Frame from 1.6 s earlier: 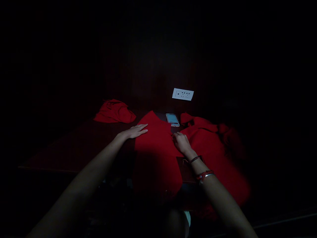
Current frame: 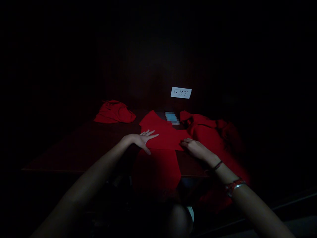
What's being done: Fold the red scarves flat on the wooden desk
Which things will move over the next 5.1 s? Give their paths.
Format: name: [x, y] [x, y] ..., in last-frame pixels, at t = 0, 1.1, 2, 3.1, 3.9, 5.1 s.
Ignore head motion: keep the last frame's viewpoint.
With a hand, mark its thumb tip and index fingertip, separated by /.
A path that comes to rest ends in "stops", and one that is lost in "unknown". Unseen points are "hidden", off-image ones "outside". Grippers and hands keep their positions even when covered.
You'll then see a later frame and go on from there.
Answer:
left hand: [150, 154]/[158, 134] [139, 148]/[149, 146] [154, 141]/[154, 132] [153, 137]/[152, 130] [152, 138]/[150, 129] [157, 145]/[157, 134]

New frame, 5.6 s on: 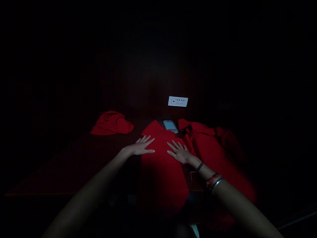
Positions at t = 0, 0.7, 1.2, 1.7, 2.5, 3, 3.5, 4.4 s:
left hand: [154, 152]/[154, 139] [151, 147]/[151, 135] [150, 139]/[150, 130] [151, 146]/[152, 133] [152, 150]/[155, 138] [152, 162]/[157, 145] [144, 160]/[153, 153] [143, 140]/[147, 144]
right hand: [168, 151]/[168, 142] [181, 138]/[179, 137] [180, 135]/[179, 135] [184, 136]/[183, 134] [171, 154]/[167, 150] [171, 155]/[168, 149] [175, 154]/[171, 152] [183, 145]/[176, 144]

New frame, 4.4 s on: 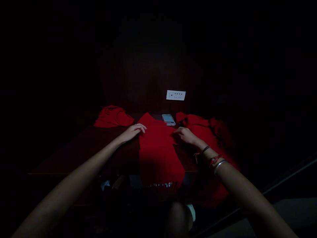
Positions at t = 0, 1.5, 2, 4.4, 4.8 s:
left hand: [142, 129]/[145, 134] [155, 137]/[154, 130] [154, 140]/[151, 130] unknown
right hand: [179, 135]/[172, 134] [157, 132]/[166, 132] [162, 135]/[166, 130] [162, 127]/[164, 127] unknown

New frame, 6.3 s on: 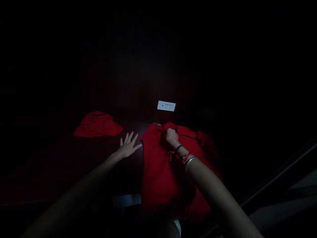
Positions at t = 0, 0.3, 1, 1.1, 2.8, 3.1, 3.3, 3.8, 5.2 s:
long red fringed scarf: [161, 155] [195, 144] [204, 144] [204, 143] [142, 149] [141, 151] [143, 150] [146, 151] [150, 153]
left hand: [140, 145]/[137, 135] [147, 142]/[146, 136] [199, 142]/[193, 133] [196, 136]/[194, 130] [72, 131]/[79, 130] [131, 159]/[131, 152] [148, 167]/[142, 166] [155, 162]/[152, 164] [153, 163]/[149, 151]
right hand: [166, 135]/[166, 134] [204, 120]/[205, 119] [225, 120]/[222, 121] [225, 118]/[222, 119] [168, 145]/[168, 143] [166, 144]/[166, 142] [167, 145]/[169, 144] unknown

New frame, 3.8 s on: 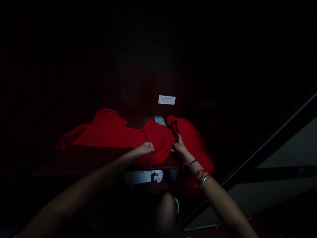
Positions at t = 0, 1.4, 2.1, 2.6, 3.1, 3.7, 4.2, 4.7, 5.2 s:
left hand: [155, 148]/[153, 150] [154, 149]/[151, 141] [146, 142]/[141, 136] [147, 146]/[140, 139] [145, 144]/[137, 136] [141, 145]/[133, 136] [139, 145]/[137, 139] [150, 141]/[146, 134] [149, 149]/[147, 136]

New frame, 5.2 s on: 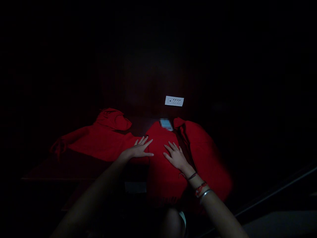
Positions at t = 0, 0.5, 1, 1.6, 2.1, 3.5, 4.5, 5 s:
left hand: [153, 156]/[152, 140] [153, 154]/[152, 141] [149, 148]/[142, 138] [149, 147]/[142, 139] [150, 145]/[145, 136] [155, 151]/[155, 142] [157, 159]/[157, 142] [157, 152]/[154, 141]
right hand: [164, 154]/[165, 145] [163, 156]/[163, 147] [148, 156]/[154, 154] [147, 158]/[152, 150] [152, 152]/[156, 144] [159, 151]/[162, 143] [162, 147]/[166, 139] [160, 145]/[164, 137]

